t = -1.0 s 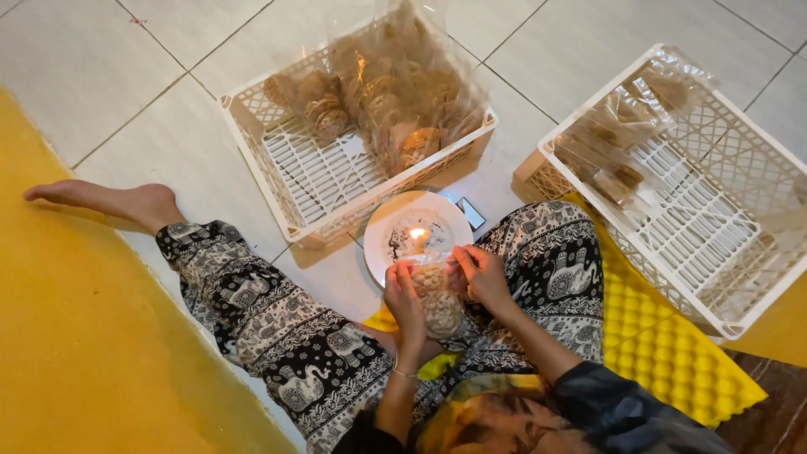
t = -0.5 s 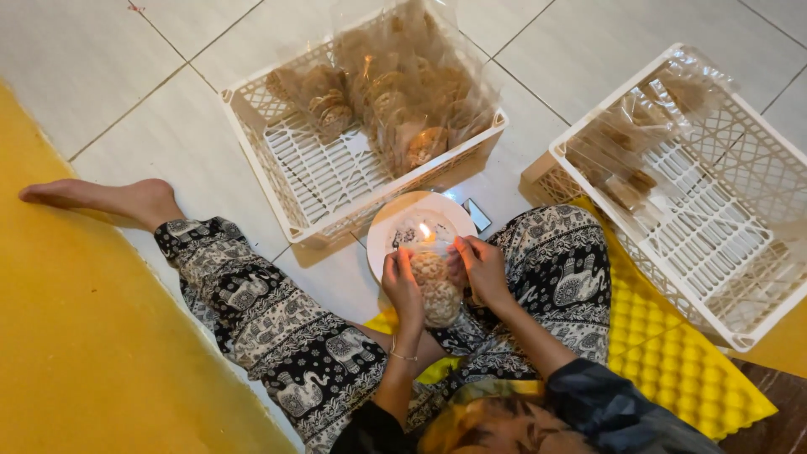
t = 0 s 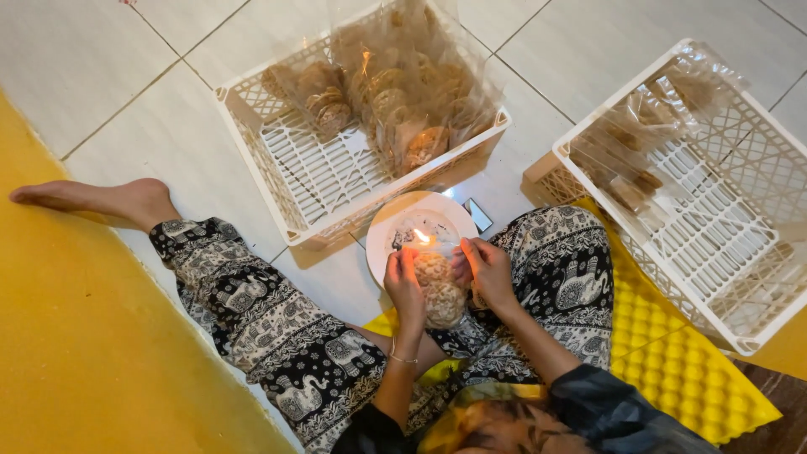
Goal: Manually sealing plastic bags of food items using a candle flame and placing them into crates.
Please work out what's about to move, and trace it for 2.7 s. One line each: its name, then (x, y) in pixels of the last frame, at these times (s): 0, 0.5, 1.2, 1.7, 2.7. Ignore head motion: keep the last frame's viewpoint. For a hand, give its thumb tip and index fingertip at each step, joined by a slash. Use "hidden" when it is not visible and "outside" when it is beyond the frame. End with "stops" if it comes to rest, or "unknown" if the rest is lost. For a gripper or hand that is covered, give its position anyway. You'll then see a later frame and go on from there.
clear plastic bag of round crackers: (438, 286) (442, 287) (444, 289) (442, 288) (459, 305)
left hand: (407, 249)/(421, 254) (412, 247)/(426, 253) (411, 252)/(422, 256) (415, 251)/(428, 254) (435, 265)/(448, 273)
right hand: (466, 238)/(454, 255) (469, 238)/(458, 252) (468, 241)/(457, 252) (469, 239)/(457, 250) (451, 267)/(452, 263)

